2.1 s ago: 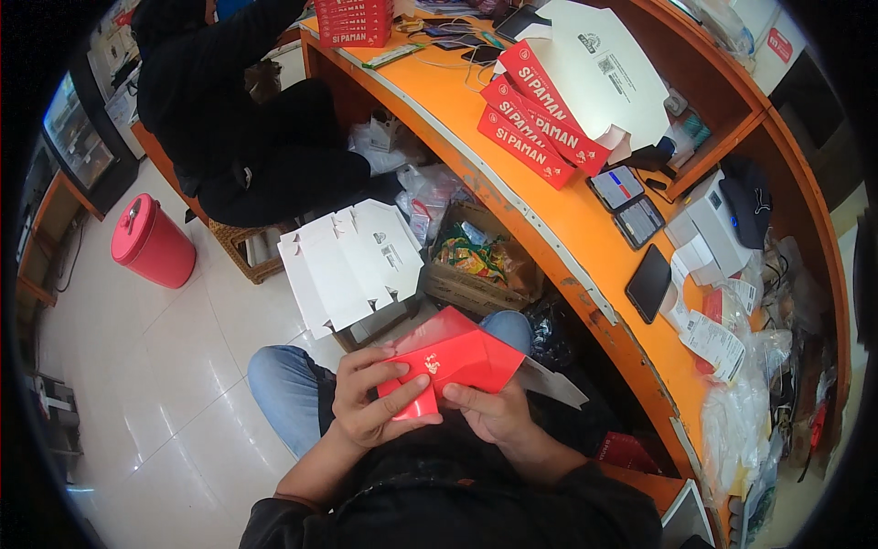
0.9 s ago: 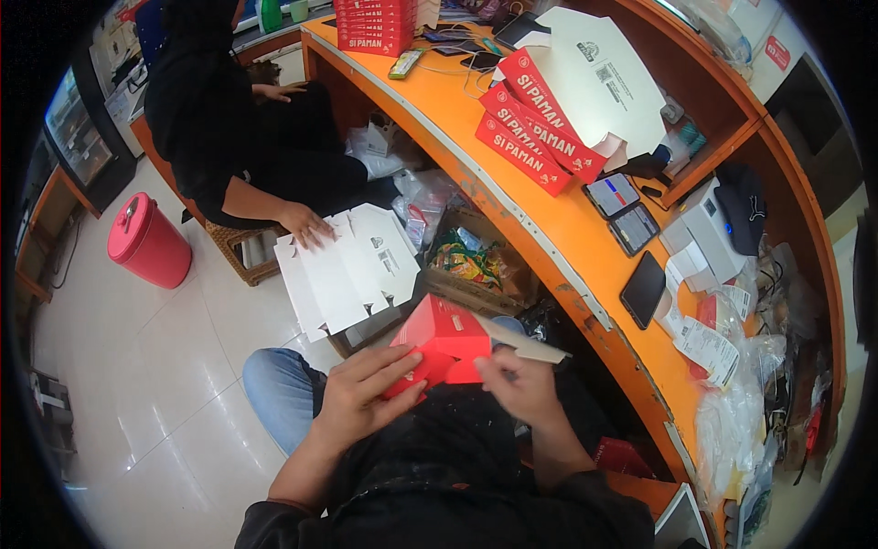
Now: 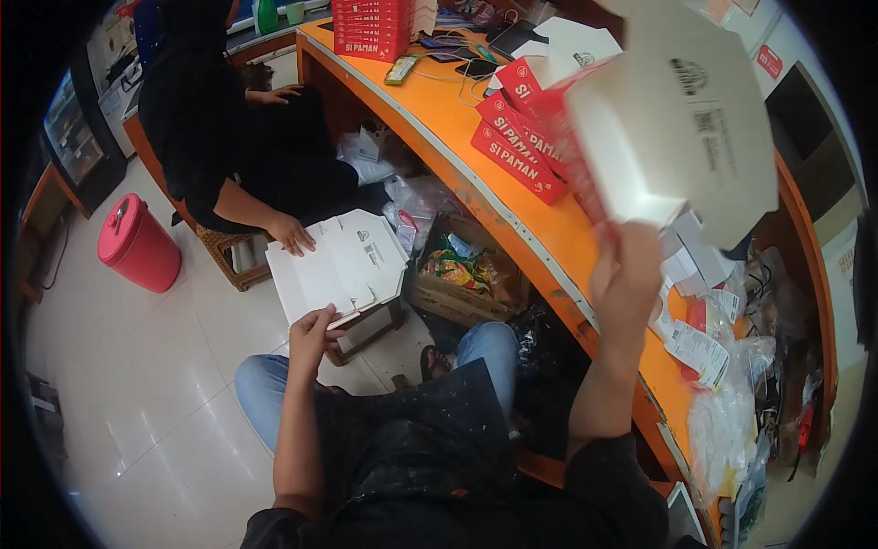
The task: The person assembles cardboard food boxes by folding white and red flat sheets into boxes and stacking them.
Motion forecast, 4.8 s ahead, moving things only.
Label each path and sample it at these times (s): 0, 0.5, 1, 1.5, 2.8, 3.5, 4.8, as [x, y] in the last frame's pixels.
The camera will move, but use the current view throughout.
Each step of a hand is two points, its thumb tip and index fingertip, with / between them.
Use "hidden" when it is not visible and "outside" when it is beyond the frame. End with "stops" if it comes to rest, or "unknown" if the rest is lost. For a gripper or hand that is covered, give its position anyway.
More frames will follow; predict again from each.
red and white cardboard food box: [645, 137] [577, 94] stops
red and white cardboard food box: hidden hidden [341, 269] [344, 268] [329, 244] [299, 241] [421, 343]
left hand: [331, 309]/[333, 312] [323, 315]/[289, 317] [325, 319]/[288, 313] [320, 317]/[294, 310] [302, 288]/[302, 277] [280, 266]/[282, 257] [394, 370]/[399, 337]
right hand: [605, 235]/[607, 232] [596, 130]/[610, 106] [658, 278]/[675, 258] [647, 316]/[663, 300] [605, 323]/[615, 308] [563, 336]/[570, 321] [470, 407]/[451, 400]

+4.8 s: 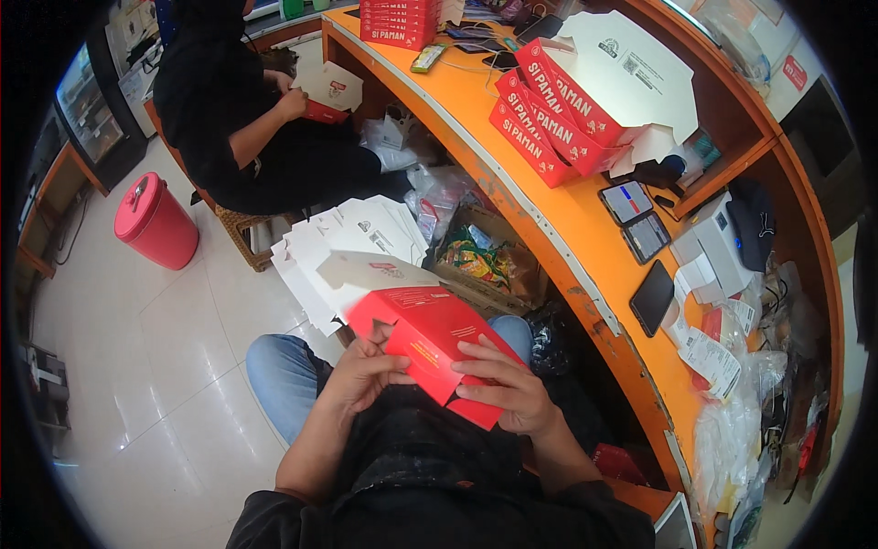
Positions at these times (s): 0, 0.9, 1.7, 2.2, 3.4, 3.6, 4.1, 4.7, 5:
red and white cardboard food box: [432, 332] [423, 359] [431, 333] [437, 334] [459, 324] [471, 340] [441, 342] [445, 339] [425, 335]
left hand: [403, 357]/[410, 324] [417, 375]/[432, 349] [398, 331]/[394, 316] [408, 340]/[408, 314] [430, 373]/[431, 342] [403, 361]/[395, 327] [413, 391]/[404, 356] [396, 377]/[384, 338] [400, 387]/[404, 353]
right hand: [478, 399]/[458, 390] [443, 402]/[434, 368] [443, 386]/[467, 363] [424, 381]/[449, 355] [464, 336]/[461, 314] [475, 349]/[452, 329] [435, 358]/[428, 318] [427, 367]/[408, 334] [451, 341]/[450, 355]

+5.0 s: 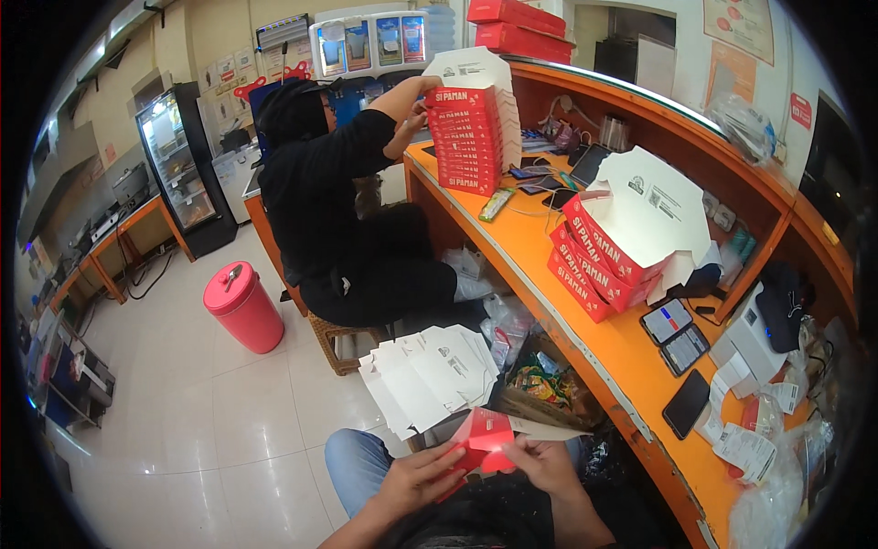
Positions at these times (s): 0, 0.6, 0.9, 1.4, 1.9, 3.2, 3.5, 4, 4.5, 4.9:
red and white cardboard food box: [487, 442] [458, 412] [628, 183] [639, 213] stops
red and white cardboard food box: hidden hidden hidden hidden hidden hidden [429, 379] [433, 375] [429, 365] [452, 377]
left hand: [462, 480]/[469, 454] [393, 417]/[402, 406] [400, 404]/[387, 391] [412, 418]/[388, 412] [387, 404]/[374, 398] [403, 414]/[394, 412] [410, 413]/[397, 410] [409, 417]/[393, 413] [431, 400]/[442, 393] [486, 443]/[495, 444]
right hand: [506, 447]/[504, 458] [476, 478]/[487, 467] [599, 281]/[598, 278] [599, 300]/[616, 281] [526, 464]/[535, 446] [544, 468]/[548, 450] [544, 468]/[549, 452] unknown

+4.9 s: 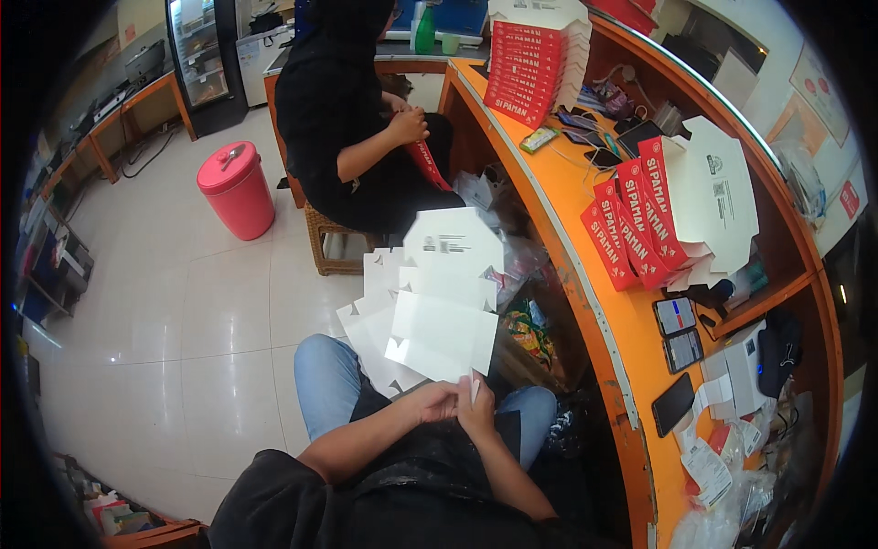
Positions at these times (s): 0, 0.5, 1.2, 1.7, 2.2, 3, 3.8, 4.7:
red and white cardboard food box: [446, 302] [512, 303] [457, 361] [466, 393] [468, 390] [470, 372] [469, 382] [425, 365]
red and white cardboard food box: [373, 336] [397, 327] [428, 297] stops
left hand: [465, 382]/[474, 385] [398, 350]/[358, 352] [435, 339]/[460, 352] [482, 417]/[481, 396] [471, 397]/[488, 390] [418, 349]/[428, 343] [455, 376]/[454, 356] [378, 339]/[375, 322]
right hand: [461, 380]/[467, 369] [543, 381]/[541, 368] [484, 416]/[480, 401] [502, 447]/[494, 400] [479, 441]/[474, 411] [477, 433]/[481, 414] [467, 417]/[496, 400] [450, 401]/[440, 391]

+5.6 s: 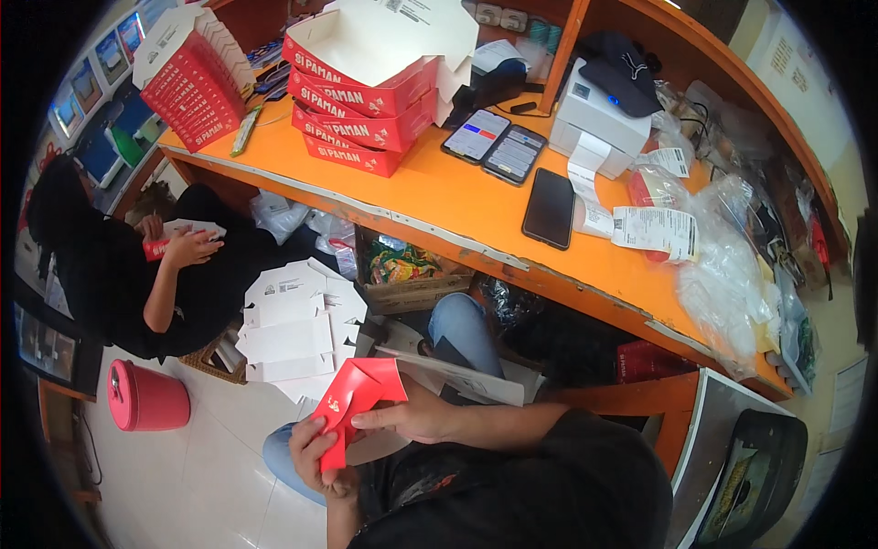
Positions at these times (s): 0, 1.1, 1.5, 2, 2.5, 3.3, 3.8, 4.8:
red and white cardboard food box: [377, 398] [370, 383] [369, 401] [371, 393] [306, 374] [401, 18] [390, 8] [390, 8]
red and white cardboard food box: [291, 327] [291, 327] [291, 327] [291, 327] [291, 327] [291, 327] [277, 348] [284, 345]
left hand: [335, 481]/[327, 430] [358, 422]/[345, 406] [355, 426]/[340, 410] [345, 415]/[329, 399] [261, 412]/[270, 393] [338, 369]/[307, 347] [333, 375]/[331, 371] [322, 362]/[313, 358]
right hand: [357, 418]/[343, 388] [384, 384]/[389, 383] [374, 393]/[392, 390] [354, 404]/[350, 388] [383, 408]/[379, 392] [380, 56]/[399, 17] [526, 222]/[518, 198] [504, 262]/[499, 246]

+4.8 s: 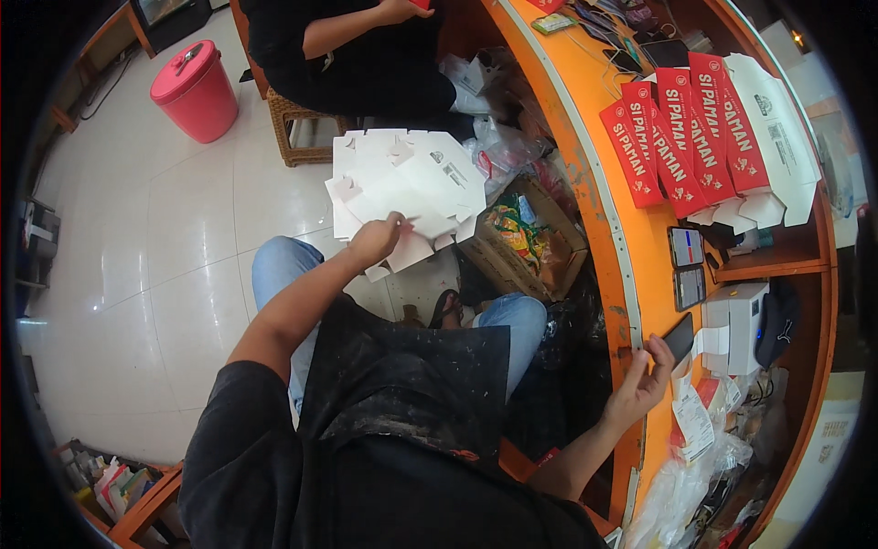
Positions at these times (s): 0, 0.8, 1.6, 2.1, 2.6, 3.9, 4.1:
red and white cardboard food box: [412, 195] [437, 304] [460, 328] [464, 327] [488, 300] [588, 350] [630, 357]
left hand: [398, 231]/[395, 220] [399, 284]/[420, 260] [444, 335]/[464, 313] [442, 315]/[462, 304] [398, 251]/[417, 257] [382, 250]/[345, 227] [413, 284]/[401, 245]
right hand: [640, 351]/[650, 339] [460, 356]/[452, 324] [458, 364]/[460, 332] [447, 367]/[460, 323] [470, 354]/[500, 328] [486, 314]/[515, 281] [472, 328]/[450, 307]

